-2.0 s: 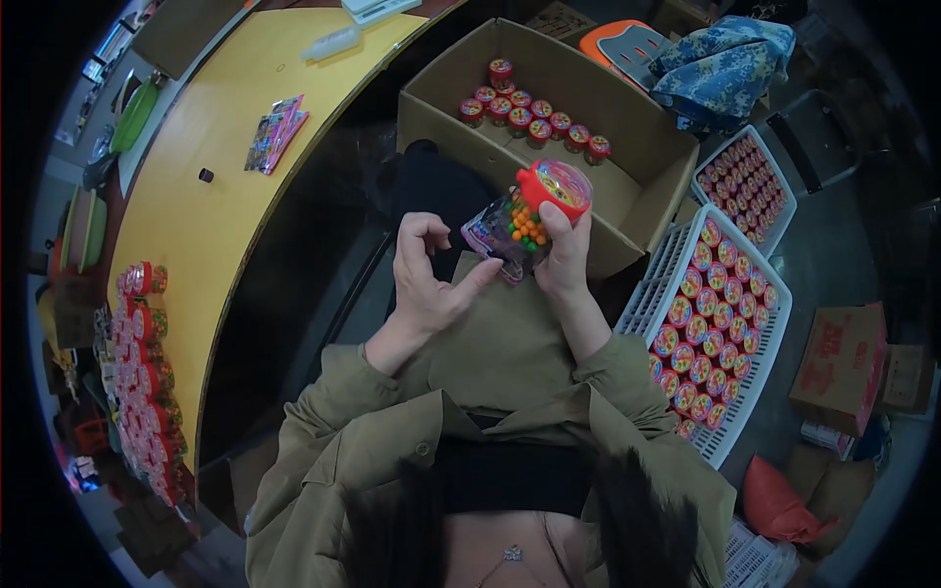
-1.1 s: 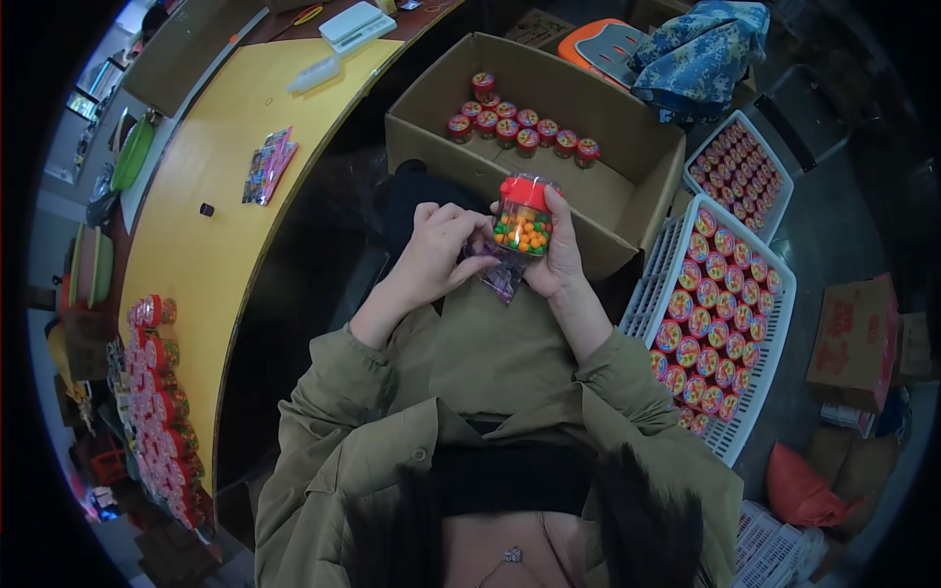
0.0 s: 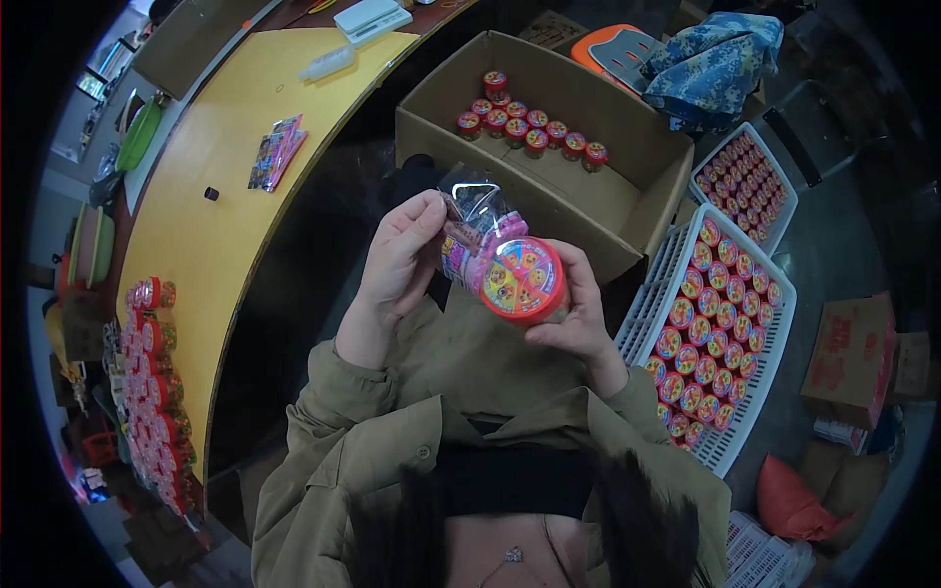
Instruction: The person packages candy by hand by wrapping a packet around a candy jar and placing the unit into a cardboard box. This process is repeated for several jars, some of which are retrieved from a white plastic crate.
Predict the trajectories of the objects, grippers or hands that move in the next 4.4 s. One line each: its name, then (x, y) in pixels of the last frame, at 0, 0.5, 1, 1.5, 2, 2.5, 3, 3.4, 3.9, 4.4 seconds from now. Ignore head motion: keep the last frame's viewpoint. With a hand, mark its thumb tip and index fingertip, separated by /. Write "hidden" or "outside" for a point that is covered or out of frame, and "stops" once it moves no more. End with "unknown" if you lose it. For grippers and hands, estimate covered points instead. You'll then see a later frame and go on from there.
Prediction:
red-lidded candy jar: (525, 281) (528, 295) (528, 298) (533, 295) (544, 275) (556, 301) (699, 440) (652, 451) (638, 445) (670, 416)
pink printed plastic sleeve: (476, 231) (486, 267) (488, 249) (513, 265) (508, 276) hidden hidden hidden hidden hidden
left hand: (429, 197)/(453, 209) (475, 325)/(485, 273) (490, 313)/(504, 206) (529, 341)/(537, 232) (535, 298)/(532, 233) (556, 331)/(553, 269) (367, 149)/(336, 109) (291, 162)/(267, 132) (270, 157)/(248, 150) (251, 170)/(253, 170)
right hand: (521, 343)/(542, 239) (504, 332)/(523, 246) (514, 347)/(534, 241) (553, 336)/(556, 237) (594, 283)/(547, 254) (584, 318)/(575, 285) (705, 445)/(707, 430) (659, 452)/(662, 439) (641, 443)/(645, 430) (665, 410)/(677, 393)

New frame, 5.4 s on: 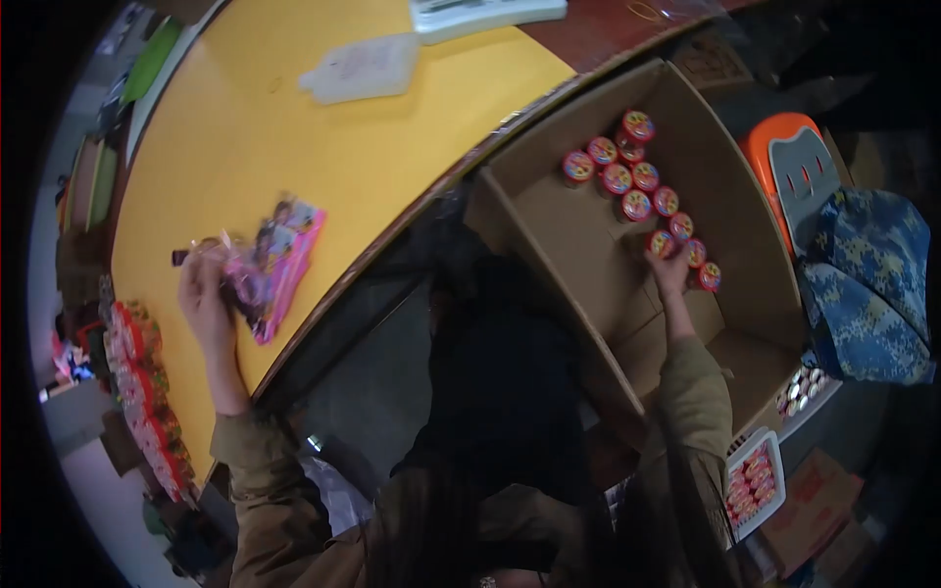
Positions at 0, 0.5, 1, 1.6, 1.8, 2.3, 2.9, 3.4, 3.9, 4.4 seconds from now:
red-lidded candy jar: (662, 245) (683, 486) outside outside outside outside outside outside outside outside
pink printed plastic sleeve: (235, 270) (336, 465) outside outside outside outside outside outside outside hidden
left hand: (210, 254)/(212, 249) (303, 470)/(309, 458) outside outside outside outside outside outside outside (390, 415)/(345, 373)
right hand: (646, 250)/(680, 235) (692, 536)/(705, 417) outside outside outside outside outside outside outside outside/(673, 586)

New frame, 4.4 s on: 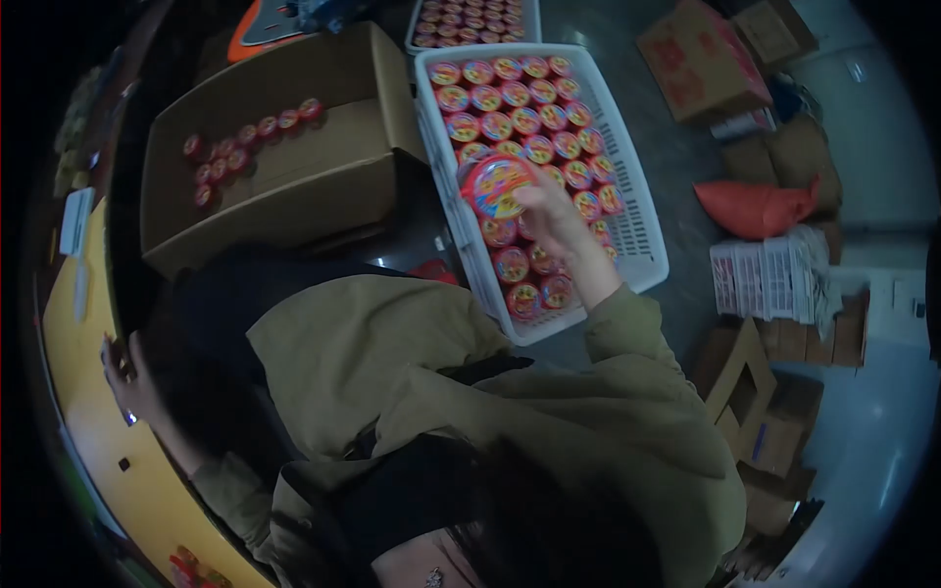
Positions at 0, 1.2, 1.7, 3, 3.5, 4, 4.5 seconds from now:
red-lidded candy jar: (312, 112) (312, 112) (320, 109) (222, 316) (207, 316) (211, 313) (209, 325)
pink printed plastic sleeve: hidden (113, 409) (120, 427) (141, 332) (146, 366) (132, 381) (138, 383)
left hand: (132, 339)/(106, 336) (112, 413)/(114, 410) (114, 429)/(112, 435) (133, 354)/(120, 293) (143, 379)/(122, 309) (163, 410)/(109, 334) (161, 411)/(113, 333)
right hand: (518, 188)/(500, 161) (359, 144)/(372, 116) (305, 130)/(318, 96) (215, 313)/(173, 286) (215, 342)/(173, 304) (216, 351)/(179, 297) (190, 340)/(178, 303)

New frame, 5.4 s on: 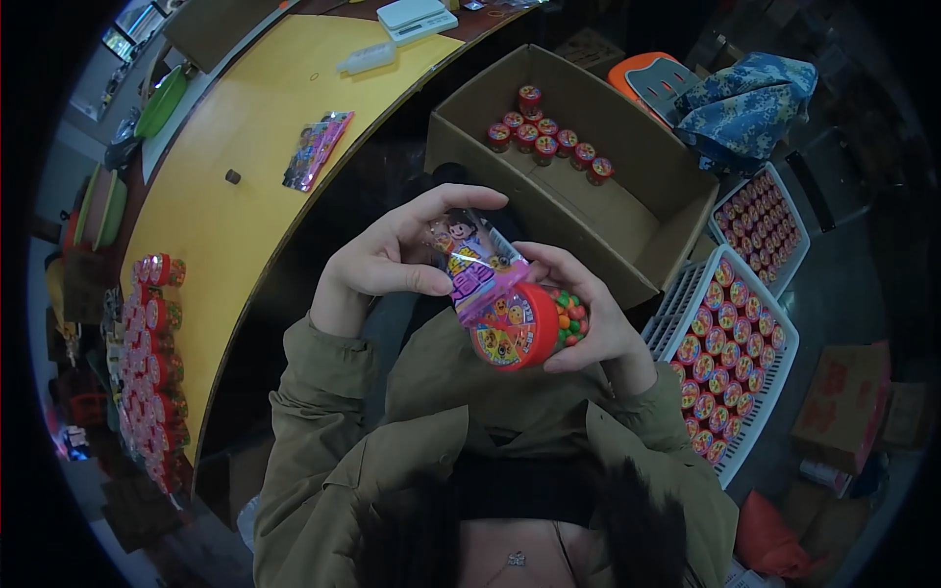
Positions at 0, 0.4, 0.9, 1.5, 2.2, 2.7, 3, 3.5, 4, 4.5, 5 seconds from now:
red-lidded candy jar: (528, 325) (534, 292) (550, 298) (537, 305) (575, 294) (641, 346) (734, 463) (685, 465) (706, 434) hidden hidden
pink printed plastic sleeve: (475, 262) (479, 254) (506, 252) (523, 260) (541, 295) hidden hidden hidden hidden hidden hidden
pink printed plastic sleeve: hidden hidden hidden hidden hidden hidden hidden hidden (291, 138) (237, 180) (221, 173)
left hand: (448, 292)/(499, 195) (484, 309)/(502, 178) (508, 315)/(525, 198) (501, 336)/(520, 261) (573, 323)/(575, 266) (586, 365)/(612, 278) (343, 120)/(325, 97) (310, 148)/(299, 128) (291, 148)/(286, 149) (240, 180)/(239, 179) (222, 172)/(224, 166)
right hand: (546, 369)/(523, 248) (533, 339)/(524, 250) (572, 328)/(549, 241) (587, 277)/(529, 272) (629, 298)/(579, 275) (658, 353)/(636, 321) (737, 466)/(735, 458) (687, 467)/(685, 461) (718, 427)/(746, 429) (583, 172)/(610, 164) (602, 167)/(628, 164)

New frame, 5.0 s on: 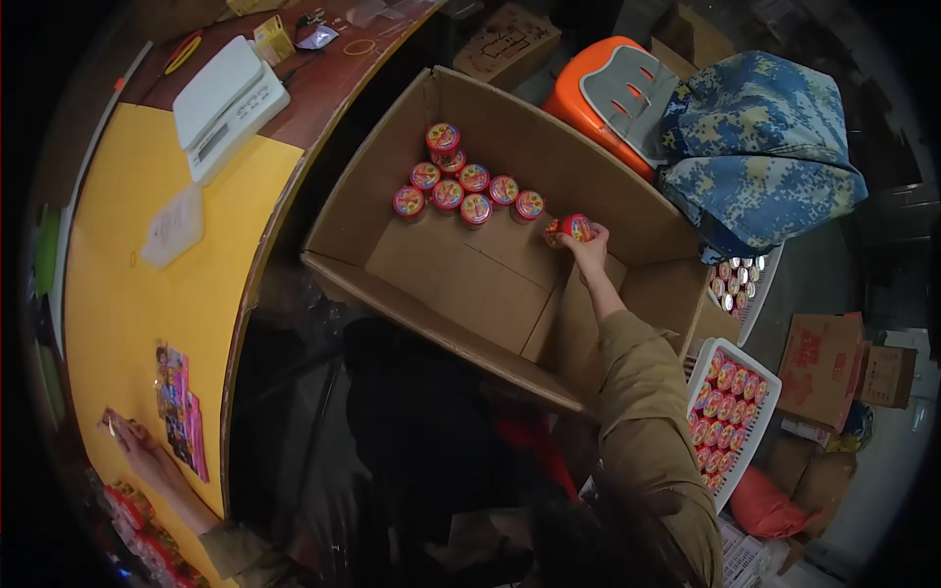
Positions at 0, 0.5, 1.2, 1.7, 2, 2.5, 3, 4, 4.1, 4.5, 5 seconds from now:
red-lidded candy jar: (569, 231) (648, 423) outside outside outside outside outside (562, 564) (561, 563) (696, 528) (683, 515)
pink printed plastic sleeve: (118, 426) (445, 517) outside outside outside outside outside outside outside hidden hidden
left hand: (119, 429)/(115, 412) (418, 517)/(416, 514) outside outside outside outside outside (560, 585)/(570, 575) (564, 583)/(573, 575) (273, 476)/(222, 454) (177, 384)/(139, 357)
right hand: (558, 235)/(591, 220) (676, 495)/(654, 411) outside outside outside outside outside outside/(575, 580) outside/(575, 574) (703, 554)/(709, 529) (690, 523)/(685, 514)

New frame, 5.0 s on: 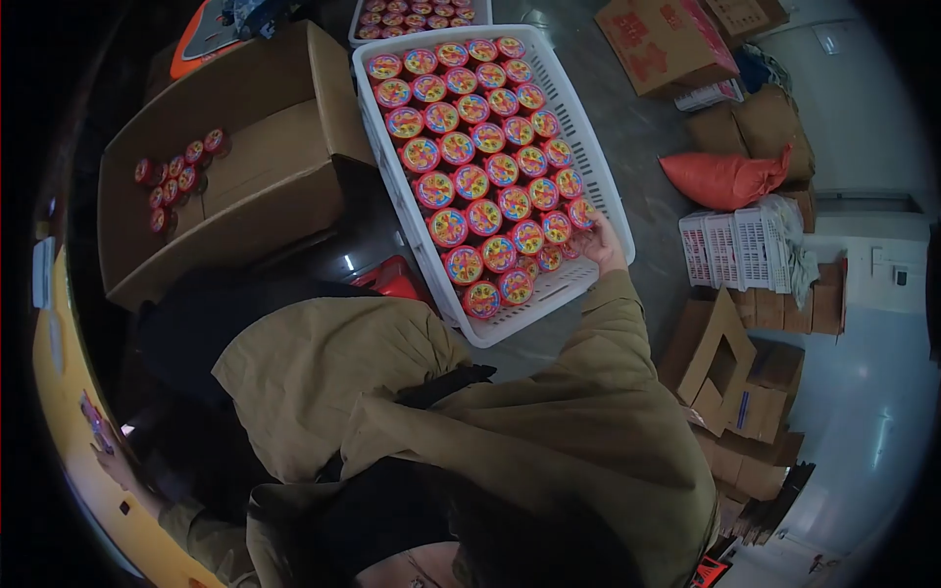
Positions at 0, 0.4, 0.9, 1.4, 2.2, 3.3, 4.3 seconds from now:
red-lidded candy jar: (147, 173) (147, 173) (147, 173) (145, 170) (77, 273) (174, 334) (209, 409)
pink printed plastic sleeve: hidden (104, 434) (102, 444) (114, 476) (82, 441) (153, 404) (179, 445)
left hand: (105, 431)/(90, 441) (101, 435)/(100, 439) (104, 452)/(107, 453) (108, 484)/(104, 481) (88, 463)/(85, 462) (159, 416)/(142, 391) (167, 450)/(181, 422)
right hand: (587, 211)/(578, 211) (581, 203)/(589, 204) (182, 175)/(186, 155) (144, 189)/(151, 158) (77, 265)/(88, 265) (191, 360)/(171, 276) (253, 415)/(164, 378)

